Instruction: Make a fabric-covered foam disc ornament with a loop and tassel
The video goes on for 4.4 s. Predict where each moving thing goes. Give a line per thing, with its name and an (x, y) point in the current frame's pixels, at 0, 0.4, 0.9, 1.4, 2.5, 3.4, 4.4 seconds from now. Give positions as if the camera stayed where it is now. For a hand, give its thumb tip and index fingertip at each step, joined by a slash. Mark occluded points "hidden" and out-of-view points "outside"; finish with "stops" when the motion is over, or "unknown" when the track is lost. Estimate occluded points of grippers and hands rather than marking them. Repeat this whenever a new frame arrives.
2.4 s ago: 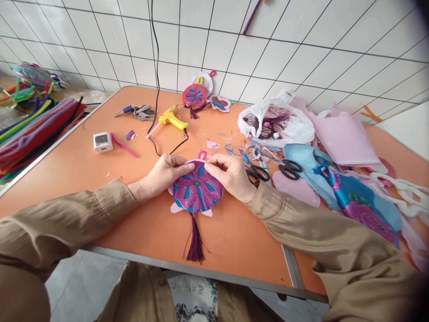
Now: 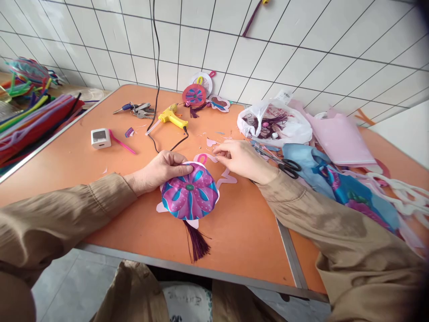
purple floral fabric disc ornament with loop and tassel: (190, 192) (190, 195) (188, 191) (188, 191) (189, 168) (186, 163) (188, 167)
yellow hot glue gun: (170, 115) (170, 115) (168, 114) (268, 22) hidden (218, 131) (221, 130)
left hand: (200, 172)/(187, 178) (200, 176)/(186, 181) (198, 172)/(186, 178) (197, 170)/(180, 178) (188, 149)/(178, 161) (188, 141)/(175, 157) (196, 153)/(186, 160)
right hand: (216, 156)/(212, 160) (208, 145)/(205, 146) (176, 124)/(175, 117) (248, 67)/(258, 40) unknown

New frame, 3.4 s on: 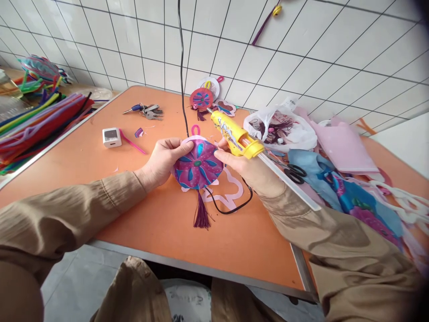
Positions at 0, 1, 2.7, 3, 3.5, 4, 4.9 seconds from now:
yellow hot glue gun: (235, 134) (239, 134) hidden (242, 144) (236, 149) (231, 151) (233, 147)
left hand: (202, 143)/(187, 158) (210, 155)/(198, 161) (204, 151)/(193, 160) (203, 151)/(191, 159) (204, 153)/(190, 159) (200, 148)/(189, 156) (208, 155)/(194, 164)

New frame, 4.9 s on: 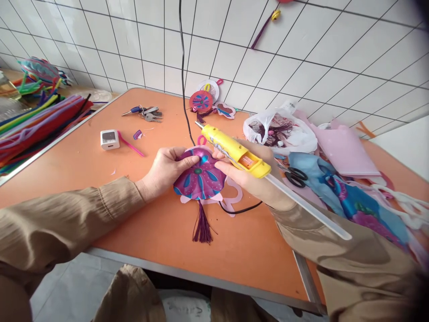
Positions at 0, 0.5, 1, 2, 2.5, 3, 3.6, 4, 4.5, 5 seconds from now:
purple floral fabric disc ornament with loop and tassel: (199, 174) (195, 175) stops
yellow hot glue gun: (233, 150) (229, 159) (232, 154) (220, 177) (220, 176) (243, 142) (230, 166) stops
left hand: (208, 158)/(193, 167) (204, 159)/(197, 149) unknown
right hand: (214, 162)/(217, 157) (211, 169)/(212, 167) (216, 165)/(213, 170) (210, 182)/(201, 174) (209, 183)/(200, 173) (221, 153)/(217, 159) (218, 173)/(225, 177) (219, 172)/(229, 178) stops

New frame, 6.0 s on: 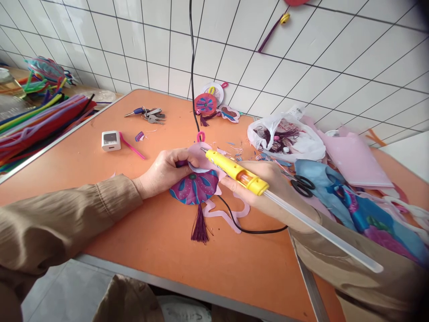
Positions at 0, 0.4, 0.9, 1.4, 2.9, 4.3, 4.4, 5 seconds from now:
purple floral fabric disc ornament with loop and tassel: (194, 180) (194, 181) (195, 176) (195, 176) (201, 192) (205, 186) stops
yellow hot glue gun: (235, 172) (233, 173) (250, 165) (242, 170) (198, 145) (201, 152) stops
left hand: (198, 168)/(197, 169) (198, 169)/(197, 169) (198, 166)/(193, 165) (196, 165)/(194, 165) (212, 189)/(198, 183) (209, 175)/(209, 146) (209, 175)/(210, 155) (216, 180)/(204, 177)
right hand: (222, 177)/(241, 186) (221, 178)/(239, 186) (232, 172)/(248, 184) (229, 176)/(249, 185) (206, 161)/(201, 142) (212, 165)/(220, 173) stops

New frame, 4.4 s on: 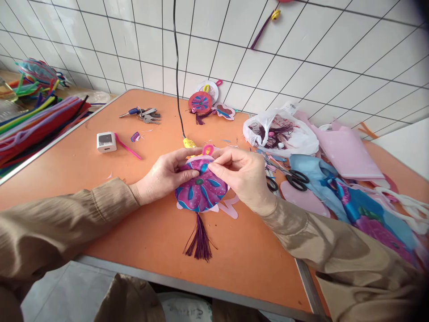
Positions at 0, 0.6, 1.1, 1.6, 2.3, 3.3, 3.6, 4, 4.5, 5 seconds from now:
purple floral fabric disc ornament with loop and tassel: (200, 183) (201, 185) (200, 186) (200, 187) (200, 187) (197, 190) (195, 192) (194, 187) stops
left hand: (204, 173)/(205, 153) (210, 177)/(199, 175) (210, 176)/(200, 174) (209, 177)/(199, 176) (208, 180)/(199, 175) (209, 174)/(193, 177) (205, 170)/(190, 178) (205, 164)/(192, 173) (203, 159)/(184, 176) (206, 165)/(194, 172)
right hand: (205, 164)/(214, 171) (205, 165)/(213, 170) (200, 168)/(203, 160) (203, 165)/(203, 168) (204, 165)/(201, 167) (206, 163)/(206, 175) (204, 166)/(204, 177) (205, 167)/(207, 177) (204, 169)/(206, 178) (209, 166)/(213, 180)

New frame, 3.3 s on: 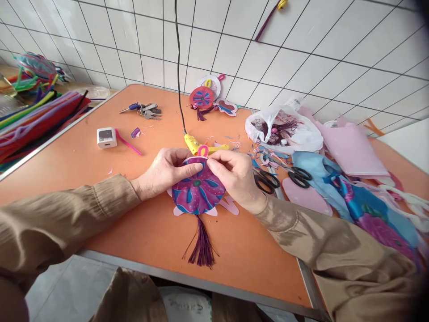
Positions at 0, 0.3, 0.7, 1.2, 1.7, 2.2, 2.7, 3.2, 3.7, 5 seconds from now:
left hand: (210, 170)/(194, 173) (206, 166)/(191, 174) (206, 160)/(193, 169) (205, 155)/(185, 172) (207, 161)/(195, 168) (202, 151)/(191, 166) (205, 162)/(192, 169) (204, 162)/(196, 167) (205, 170)/(202, 170) (201, 173)/(202, 174)
right hand: (208, 159)/(208, 171) (206, 162)/(205, 173) (206, 163)/(208, 173) (206, 165)/(207, 174) (210, 162)/(215, 176) (207, 166)/(213, 176) (208, 165)/(212, 174) (207, 166)/(216, 177) (207, 166)/(207, 174) unknown

